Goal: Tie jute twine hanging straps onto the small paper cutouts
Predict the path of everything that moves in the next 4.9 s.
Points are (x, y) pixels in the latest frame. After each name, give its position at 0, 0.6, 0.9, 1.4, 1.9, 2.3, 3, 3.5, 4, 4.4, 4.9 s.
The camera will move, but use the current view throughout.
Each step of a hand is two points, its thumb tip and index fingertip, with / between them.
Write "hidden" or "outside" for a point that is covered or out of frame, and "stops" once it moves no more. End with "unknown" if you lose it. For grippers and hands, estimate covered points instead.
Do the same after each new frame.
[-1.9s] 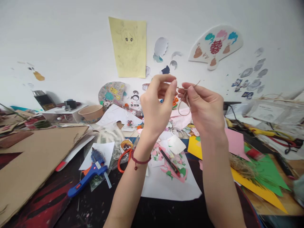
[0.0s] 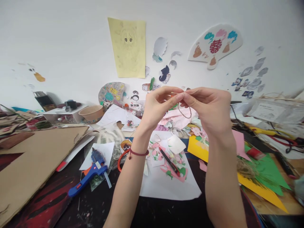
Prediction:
short piece of jute twine: (185, 106) (186, 102) (185, 101) (186, 106) (181, 106) (176, 107) (172, 122) (172, 112) (172, 113) (172, 110) (181, 106)
left hand: (187, 95)/(183, 93) (185, 88)/(183, 92) (184, 86)/(181, 90) (188, 88)/(184, 93) (185, 91)/(180, 94) (186, 97)/(173, 103) (185, 112)/(166, 112) (178, 106)/(170, 105) (181, 102)/(173, 103) (176, 98)/(174, 100) (188, 95)/(183, 99)
right hand: (182, 95)/(183, 95) (192, 85)/(185, 91) (192, 84)/(185, 89) (189, 87)/(186, 90) (182, 91)/(179, 95) (178, 99)/(176, 102) (173, 112)/(172, 115) (173, 104)/(174, 108) (174, 101)/(174, 108) (175, 96)/(176, 101) (183, 91)/(181, 99)

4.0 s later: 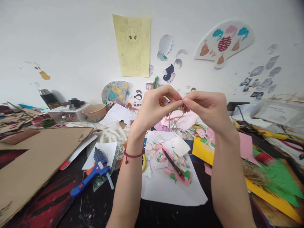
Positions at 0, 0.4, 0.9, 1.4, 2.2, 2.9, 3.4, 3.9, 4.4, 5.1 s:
short piece of jute twine: (180, 114) (179, 111) (190, 107) (192, 109) (191, 110) (193, 106) (192, 100) (188, 93) (185, 100) (180, 105)
left hand: (191, 102)/(181, 103) (184, 98)/(183, 100) (200, 95)/(193, 99) (197, 96)/(191, 95) (197, 100)/(190, 96) (193, 88)/(195, 92) (190, 86)/(191, 90) (190, 83)/(189, 85) (185, 91)/(183, 92) (185, 95)/(180, 95)
right hand: (183, 102)/(182, 108) (184, 95)/(184, 102) (193, 91)/(191, 99) (195, 90)/(194, 100) (194, 92)/(194, 100) (197, 91)/(192, 92) (196, 90)/(192, 86) (202, 87)/(192, 87) (191, 92)/(186, 91) (190, 98)/(179, 93)

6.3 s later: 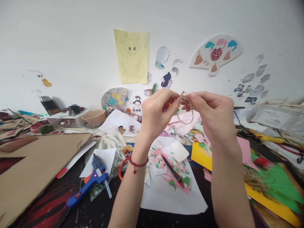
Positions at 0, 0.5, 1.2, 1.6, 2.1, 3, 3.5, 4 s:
left hand: (181, 98)/(181, 103) (185, 99)/(186, 105) (189, 99)/(189, 100) (188, 99)/(186, 100) (189, 99)/(186, 103) (192, 100)/(187, 101) (188, 99)/(186, 101) (191, 102)/(190, 100)
right hand: (188, 96)/(185, 98) (186, 99)/(188, 98) (191, 96)/(191, 95) (190, 96)/(188, 95) (188, 97)/(191, 96) (190, 97)/(192, 98) (188, 98)/(191, 98) (189, 99)/(195, 96)

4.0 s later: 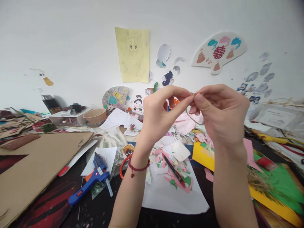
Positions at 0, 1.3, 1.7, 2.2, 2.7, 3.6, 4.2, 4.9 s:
short piece of jute twine: (190, 111) (194, 104) (190, 97) (188, 104) (190, 104) (192, 105) (190, 103) (190, 112)
left hand: (194, 101)/(193, 99) (193, 89)/(192, 86) (188, 88)/(184, 88) (192, 91)/(185, 96) (189, 90)/(184, 95) (185, 89)/(183, 94) (189, 90)/(188, 93) (193, 99)/(191, 98)
right hand: (192, 97)/(198, 94) (196, 91)/(202, 99) (194, 91)/(192, 90) (188, 95)/(190, 96) (190, 95)/(192, 95) (196, 92)/(199, 97) (190, 96)/(193, 92) (196, 98)/(191, 104)

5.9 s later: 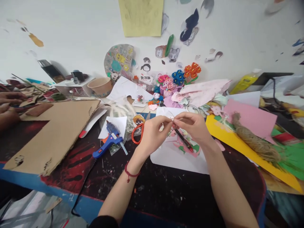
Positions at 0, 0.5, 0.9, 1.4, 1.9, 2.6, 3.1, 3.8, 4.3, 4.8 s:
short piece of jute twine: (173, 123) (176, 123) (176, 123) (176, 129) (177, 123) (172, 122) (171, 122) (163, 124) (173, 118) (165, 124)
left hand: (172, 123)/(173, 126) (175, 125)/(175, 126) (177, 124)/(175, 128) (175, 124)/(173, 132) (175, 122)/(174, 131) (166, 112)/(168, 120) (168, 114)/(169, 123) (158, 109)/(155, 124) (169, 114)/(170, 118) (159, 113)/(159, 122)
right hand: (174, 122)/(175, 121) (176, 122)/(176, 122) (177, 122)/(177, 122) (176, 127)/(177, 129) (179, 120)/(180, 121) (179, 123)/(179, 124) (178, 121)/(172, 121) (173, 129)/(174, 130) (175, 125)/(175, 124) (173, 128)/(174, 130)

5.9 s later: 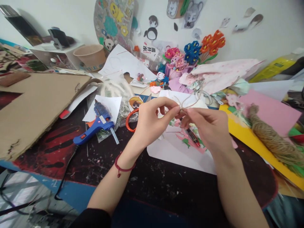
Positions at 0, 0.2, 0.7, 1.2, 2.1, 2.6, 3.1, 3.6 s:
short piece of jute twine: (188, 101) (191, 102) (193, 105) (189, 106) (185, 115) stops
left hand: (181, 108)/(179, 112) (184, 110)/(180, 112) (183, 108)/(181, 112) (183, 108)/(178, 112) (186, 113)/(186, 113) (185, 112)/(180, 115) (182, 111)/(179, 117) (183, 113)/(182, 115)
right hand: (187, 110)/(181, 113) (187, 110)/(181, 114) (182, 116)/(183, 113) (187, 112)/(186, 106) (181, 120)/(181, 122) (183, 118)/(187, 121) stops

